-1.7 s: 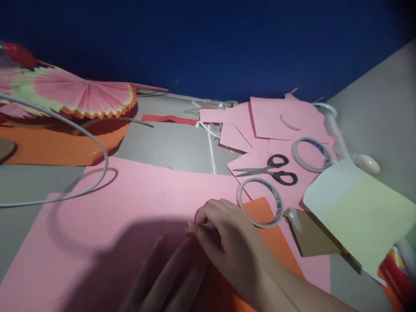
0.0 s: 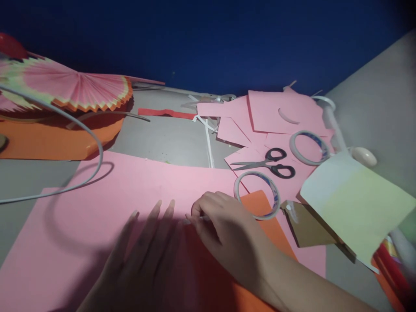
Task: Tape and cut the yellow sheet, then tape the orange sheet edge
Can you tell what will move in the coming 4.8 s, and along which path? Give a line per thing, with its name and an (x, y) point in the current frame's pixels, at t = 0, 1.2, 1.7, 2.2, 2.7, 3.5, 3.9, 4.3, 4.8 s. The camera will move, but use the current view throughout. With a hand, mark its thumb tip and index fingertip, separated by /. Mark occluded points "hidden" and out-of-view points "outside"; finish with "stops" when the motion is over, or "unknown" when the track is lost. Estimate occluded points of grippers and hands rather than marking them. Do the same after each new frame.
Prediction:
left hand: (163, 268)/(177, 226) (168, 261)/(182, 226) (176, 257)/(187, 224) (200, 306)/(190, 226) (196, 298)/(188, 231) (196, 309)/(191, 226) (198, 307)/(191, 224) (198, 302)/(194, 221) (198, 287)/(193, 220)
right hand: (203, 214)/(201, 224) (201, 217)/(200, 214) (199, 208)/(188, 204) (198, 208)/(192, 206) (204, 213)/(194, 207) (201, 206)/(204, 204) (207, 206)/(205, 208) (211, 210)/(204, 205) (221, 198)/(212, 200)

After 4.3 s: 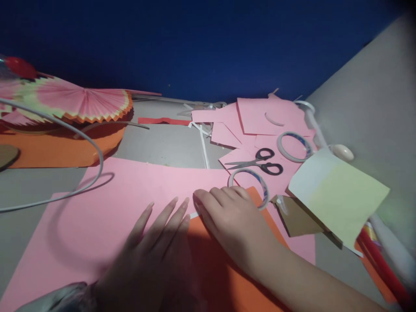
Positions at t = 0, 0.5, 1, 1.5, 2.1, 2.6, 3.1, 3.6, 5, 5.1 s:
white tape roll: (249, 188) (249, 188) (249, 188) (252, 195) (270, 198) (267, 193) stops
orange paper sheet: (234, 269) (234, 269) (234, 269) (236, 271) (231, 275) (224, 272) (217, 264) stops
left hand: (200, 289)/(194, 216) (200, 275)/(193, 215) (199, 281)/(197, 217) (195, 280)/(196, 221) (185, 296)/(186, 233) (190, 291)/(188, 224) (171, 256)/(188, 222) (169, 255)/(186, 221) (165, 258)/(185, 223) (165, 258)/(185, 222)
right hand: (209, 206)/(202, 202) (217, 193)/(209, 196) (223, 190)/(211, 186) (244, 186)/(244, 179) (267, 214)/(274, 215) (218, 212)/(224, 212) (211, 203)/(219, 209) (214, 203)/(222, 214) (216, 203)/(219, 206) (217, 203)/(219, 206)

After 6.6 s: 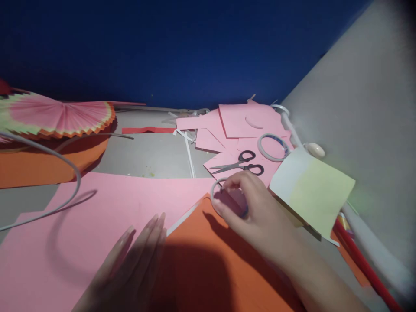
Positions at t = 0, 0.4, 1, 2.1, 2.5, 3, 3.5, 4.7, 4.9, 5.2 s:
white tape roll: (229, 198) (222, 189) (227, 181) (225, 178) (225, 178) (225, 178) (225, 178) (226, 177) (226, 176) (223, 172)
left hand: (173, 293)/(167, 231) (183, 296)/(176, 224) (177, 296)/(176, 228) (176, 290)/(176, 228) (178, 292)/(178, 227) (157, 264)/(176, 227) (165, 270)/(176, 227) (178, 294)/(176, 225) (177, 293)/(177, 226) (161, 274)/(173, 228)
right hand: (219, 203)/(224, 191) (218, 204)/(220, 207) (206, 207)/(204, 204) (195, 202)/(203, 205) (190, 201)/(198, 201) (191, 197)/(199, 202) (194, 193)/(199, 197) (231, 165)/(215, 161) (216, 179)/(208, 172) (199, 194)/(205, 194)

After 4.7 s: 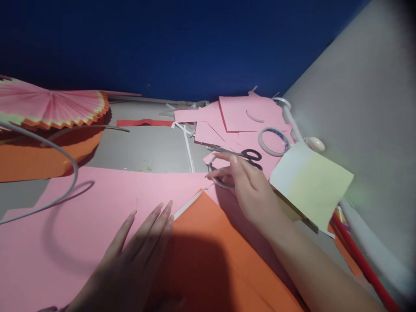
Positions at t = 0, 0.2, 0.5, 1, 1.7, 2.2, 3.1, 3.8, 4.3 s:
left hand: (178, 287)/(175, 220) (177, 287)/(176, 221) (160, 268)/(173, 223) (178, 291)/(179, 220) (174, 272)/(180, 221) (181, 285)/(178, 216) (210, 196)/(196, 210) (212, 196)/(199, 210) (210, 208)/(196, 212)
right hand: (233, 158)/(215, 154) (217, 173)/(208, 166) (199, 188)/(205, 189) (192, 185)/(203, 185) (195, 181)/(205, 182) (200, 181)/(209, 183) (223, 176)/(218, 184) (213, 176)/(212, 186) (254, 160)/(251, 154)

